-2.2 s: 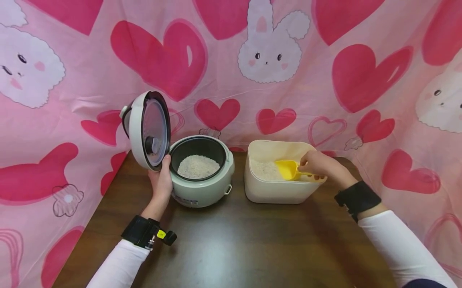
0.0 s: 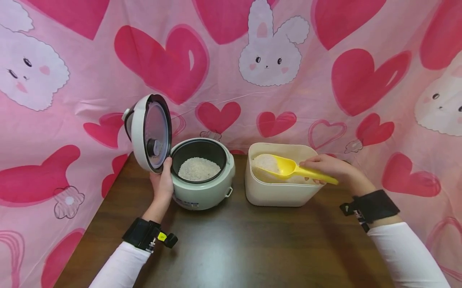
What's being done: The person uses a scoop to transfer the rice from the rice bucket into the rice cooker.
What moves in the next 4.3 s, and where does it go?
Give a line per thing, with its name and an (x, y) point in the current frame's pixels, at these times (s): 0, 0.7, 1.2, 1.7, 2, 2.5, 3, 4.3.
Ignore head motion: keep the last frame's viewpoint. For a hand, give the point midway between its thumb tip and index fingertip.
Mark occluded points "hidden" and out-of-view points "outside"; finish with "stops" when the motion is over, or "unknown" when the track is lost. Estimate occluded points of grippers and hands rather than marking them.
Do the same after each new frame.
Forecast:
yellow plastic scoop: (288, 167) (293, 161) (281, 156) (259, 151) (249, 147) (238, 146) (232, 147) (224, 147)
right hand: (304, 172) (311, 167) (298, 162) (276, 156) (263, 150) (251, 148) (244, 149) (242, 149)

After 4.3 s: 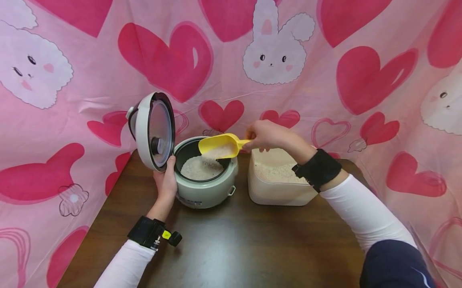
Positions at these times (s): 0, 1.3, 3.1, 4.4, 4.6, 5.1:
yellow plastic scoop: (228, 146) (232, 139) (310, 163) (302, 171) (299, 171) (293, 171)
right hand: (246, 148) (254, 147) (323, 164) (307, 170) (304, 170) (299, 171)

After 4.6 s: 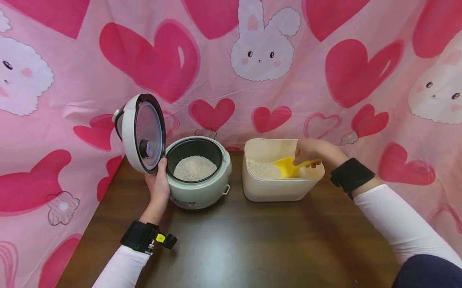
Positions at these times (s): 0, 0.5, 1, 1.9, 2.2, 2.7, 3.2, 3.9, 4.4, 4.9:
yellow plastic scoop: (292, 167) (285, 167) (276, 166) (278, 166) (283, 162) (289, 161) (288, 158) (255, 149) (238, 146) (231, 146)
right hand: (296, 166) (292, 167) (285, 166) (294, 167) (299, 164) (306, 164) (306, 161) (273, 150) (253, 146) (245, 145)

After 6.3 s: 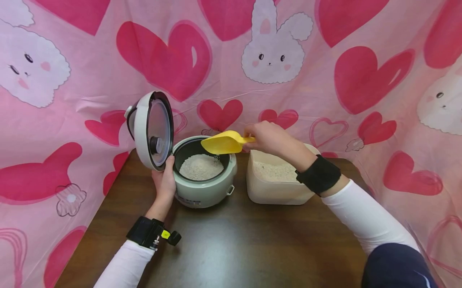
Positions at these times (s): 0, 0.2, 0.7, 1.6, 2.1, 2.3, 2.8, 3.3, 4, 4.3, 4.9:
yellow plastic scoop: (229, 142) (232, 144) (253, 143) (301, 162) (304, 167) (300, 168) (292, 169) (285, 169) (278, 169) (280, 169) (288, 167)
right hand: (244, 146) (247, 147) (271, 149) (318, 166) (319, 170) (314, 170) (302, 171) (296, 172) (289, 171) (292, 171) (307, 167)

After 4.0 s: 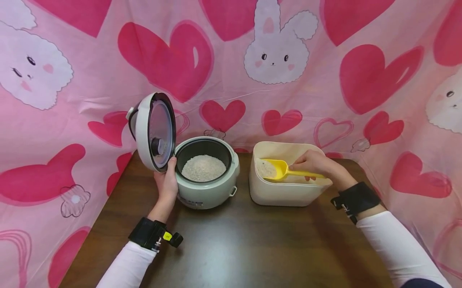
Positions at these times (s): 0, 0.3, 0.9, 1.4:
yellow plastic scoop: (282, 170) (283, 170) (292, 168) hidden
right hand: (292, 173) (296, 173) (311, 169) unknown

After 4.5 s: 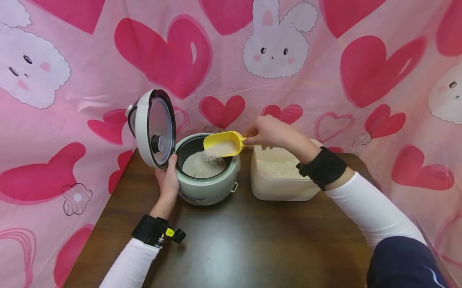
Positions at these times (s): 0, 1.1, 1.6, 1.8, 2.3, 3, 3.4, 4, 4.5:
yellow plastic scoop: (231, 143) (236, 141) (259, 148) (273, 151) (306, 152) (312, 159) (307, 162) (309, 166) (303, 168)
right hand: (243, 143) (254, 145) (277, 152) (290, 153) (321, 154) (326, 162) (319, 165) (318, 166) (313, 170)

